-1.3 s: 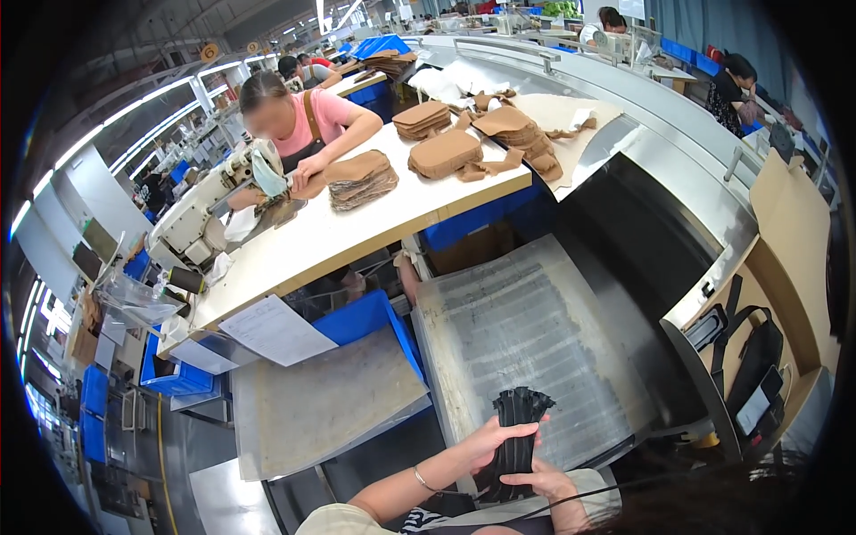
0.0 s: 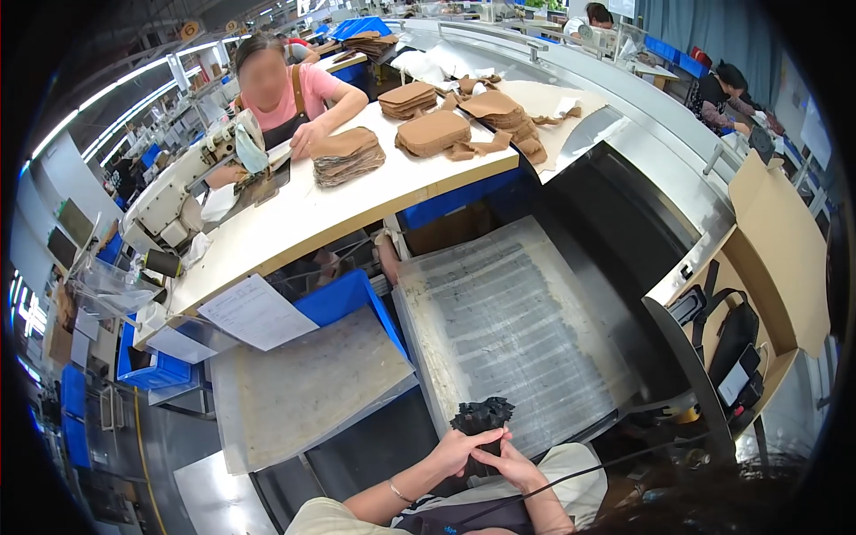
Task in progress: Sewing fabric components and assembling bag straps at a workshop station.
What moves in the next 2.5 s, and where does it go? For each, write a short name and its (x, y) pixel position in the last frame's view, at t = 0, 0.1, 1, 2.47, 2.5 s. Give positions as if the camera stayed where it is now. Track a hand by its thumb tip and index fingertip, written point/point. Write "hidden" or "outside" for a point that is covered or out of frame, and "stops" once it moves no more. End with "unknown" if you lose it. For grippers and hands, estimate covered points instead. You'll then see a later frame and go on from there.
bundle of black fabric straps: (483, 432) (480, 434) (498, 466) outside outside
left hand: (500, 431)/(505, 425) (497, 435)/(501, 428) (508, 447)/(523, 453) (471, 444)/(486, 409) (470, 444)/(485, 408)
right hand: (472, 454)/(474, 426) (470, 456)/(474, 428) (493, 467)/(481, 468) unknown

